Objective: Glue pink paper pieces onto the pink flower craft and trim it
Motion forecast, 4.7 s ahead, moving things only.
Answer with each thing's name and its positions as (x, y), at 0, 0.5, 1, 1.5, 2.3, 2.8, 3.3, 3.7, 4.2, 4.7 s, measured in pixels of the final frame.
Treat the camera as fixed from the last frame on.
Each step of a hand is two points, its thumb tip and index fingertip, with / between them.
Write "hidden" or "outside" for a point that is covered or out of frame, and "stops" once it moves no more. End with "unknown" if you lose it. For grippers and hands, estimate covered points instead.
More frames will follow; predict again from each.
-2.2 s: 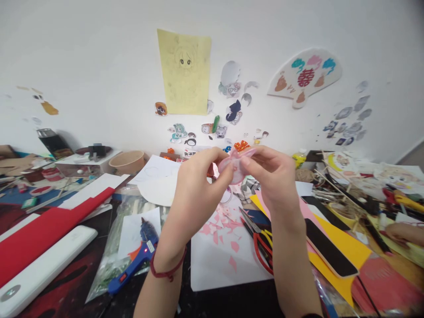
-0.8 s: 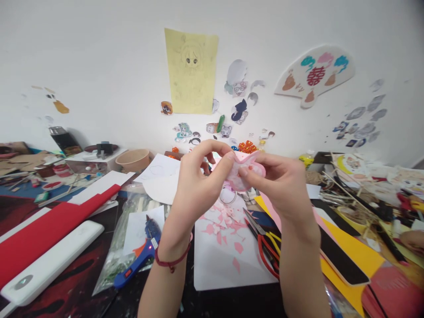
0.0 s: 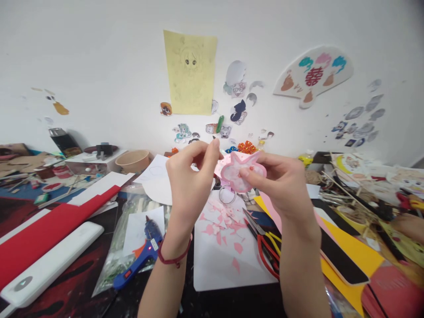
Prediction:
pink flower craft: (241, 171) (241, 170) (242, 171) (240, 170) (237, 172) (237, 171) (235, 169) (234, 173) (238, 174) (224, 157)
left hand: (224, 141)/(223, 159) (239, 149)/(236, 156) (250, 162)/(238, 169) (248, 164)/(238, 166) (238, 161)/(232, 165) (236, 162)/(232, 166) (238, 158)/(233, 164) (234, 159)/(231, 163) (233, 162)/(232, 166) (216, 147)/(213, 151)
right hand: (238, 170)/(242, 171) (238, 170)/(239, 168) (242, 162)/(243, 164) (240, 163)/(242, 161) (240, 159)/(242, 159) (244, 158)/(246, 154) (237, 162)/(237, 156) (235, 162)/(237, 162) (255, 147)/(255, 152) (318, 133)/(313, 157)

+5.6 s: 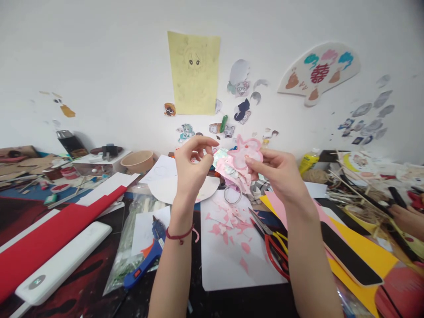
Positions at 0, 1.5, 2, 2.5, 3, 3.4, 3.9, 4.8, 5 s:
pink flower craft: (246, 155) (238, 162) (233, 147) (236, 147) (235, 146) (231, 144) (232, 145) (239, 154) (238, 154)
left hand: (210, 158)/(218, 148) (237, 157)/(232, 163) (230, 144)/(228, 149) (231, 145)/(228, 151) (229, 143)/(227, 148) (225, 141)/(223, 148) (228, 143)/(224, 149) (234, 150)/(232, 155) (234, 150)/(230, 156)
right hand: (245, 161)/(250, 169) (243, 178)/(247, 179) (235, 170)/(236, 161) (235, 160)/(238, 166) (240, 160)/(243, 162) (293, 135)/(285, 149) (244, 162)/(244, 171) (251, 160)/(250, 169) (268, 151)/(262, 156)

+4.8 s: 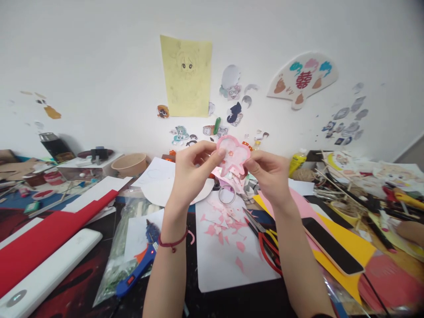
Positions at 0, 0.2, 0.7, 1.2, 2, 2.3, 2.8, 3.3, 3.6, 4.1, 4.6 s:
pink flower craft: (232, 155) (231, 154) (234, 157) (233, 157) (233, 158) (233, 157) (230, 156) (231, 168) (215, 171) (317, 166) (319, 240)
left hand: (227, 151)/(225, 156) (226, 150)/(223, 157) (230, 154)/(228, 159) (230, 154)/(226, 160) (230, 154)/(226, 160) (230, 155)/(226, 159) (227, 152)/(224, 158) (229, 169)/(226, 172) (204, 179)/(203, 191) (189, 279)/(191, 278) (265, 245)/(267, 250)
right hand: (243, 160)/(242, 169) (258, 151)/(253, 157) (249, 153)/(248, 159) (260, 150)/(255, 158) (250, 156)/(248, 160) (252, 155)/(250, 160) (255, 151)/(252, 155) (238, 157)/(237, 155) (214, 171)/(215, 171) (301, 171)/(303, 174) (313, 238)/(316, 242)

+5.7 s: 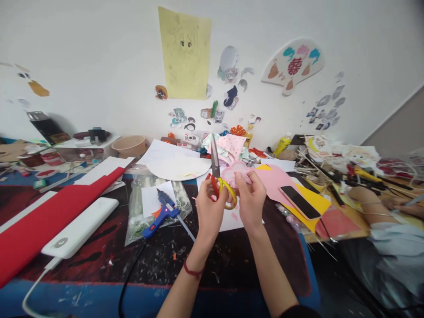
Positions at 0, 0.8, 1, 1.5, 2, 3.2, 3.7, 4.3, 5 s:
pink flower craft: (237, 175) (222, 159) (223, 162) (221, 153) (223, 155) hidden hidden hidden (243, 141)
red and yellow scissors: (217, 174) (184, 164) (192, 168) (183, 163) (189, 175) (186, 180) (187, 180) (188, 178) (207, 145)
left hand: (224, 188)/(219, 183) (208, 164)/(201, 164) (211, 166)/(203, 168) (196, 169)/(191, 171) (190, 187)/(182, 181) (190, 190)/(180, 185) (190, 190)/(180, 186) (190, 189)/(182, 188) (219, 155)/(211, 156)
right hand: (237, 172)/(239, 180) (218, 161)/(221, 160) (215, 159)/(215, 162) (210, 157)/(214, 162) (211, 165)/(208, 161) (203, 174)/(197, 172) (203, 175)/(197, 173) (204, 172)/(198, 170) (234, 142)/(239, 151)

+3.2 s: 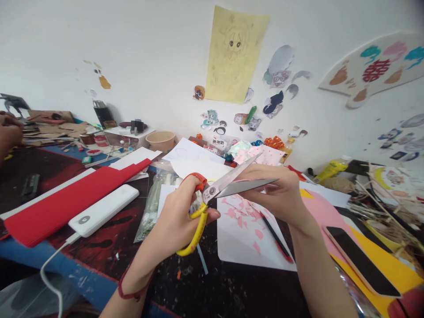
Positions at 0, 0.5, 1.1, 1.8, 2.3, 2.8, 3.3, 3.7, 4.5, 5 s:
pink flower craft: hidden hidden hidden (306, 160) (388, 148) (402, 155) outside outside outside outside
red and yellow scissors: (212, 192) (212, 192) (214, 189) (249, 155) (329, 133) (311, 143) (314, 153) (316, 154) (320, 156) (303, 134)
left hand: (214, 205)/(203, 196) (214, 205)/(203, 196) (214, 204)/(204, 199) (265, 171)/(248, 169) (365, 148)/(311, 157) (314, 163)/(286, 157) (311, 174)/(289, 163) (314, 176)/(290, 165) (311, 178)/(280, 166) (302, 159)/(293, 151)
right hand: (235, 190)/(231, 188) (235, 191)/(230, 189) (237, 188)/(233, 185) (292, 158)/(294, 171) (390, 130)/(363, 146) (395, 136)/(372, 150) (411, 144)/(404, 153) (389, 147)/(394, 151) (393, 148)/(414, 155) (414, 140)/(400, 151)

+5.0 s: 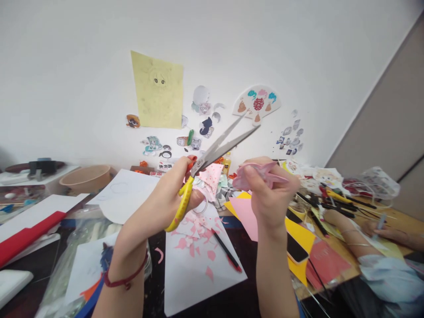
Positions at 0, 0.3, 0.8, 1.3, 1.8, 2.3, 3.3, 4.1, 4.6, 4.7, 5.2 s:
pink flower craft: (257, 175) (237, 177) (217, 179) (208, 173) (207, 177) (219, 172) (233, 159) (253, 163) stops
red and yellow scissors: (199, 164) (202, 157) (194, 153) (183, 147) (186, 152) (194, 152) (188, 149) (204, 174) stops
left hand: (200, 186)/(198, 178) (228, 178)/(214, 176) (211, 174)/(202, 170) (202, 167)/(193, 166) (205, 169)/(199, 165) (210, 173)/(202, 166) (204, 165)/(196, 164) (204, 190)/(192, 184) (203, 190)/(189, 188) (205, 190)/(189, 189) (204, 193)/(186, 192)
right hand: (244, 165)/(243, 172) (223, 170)/(223, 176) (226, 168)/(223, 172) (214, 176)/(213, 169) (209, 176)/(211, 173) (213, 169)/(216, 166) (213, 165)/(214, 169) (224, 168)/(233, 160) (224, 168)/(232, 160) stops

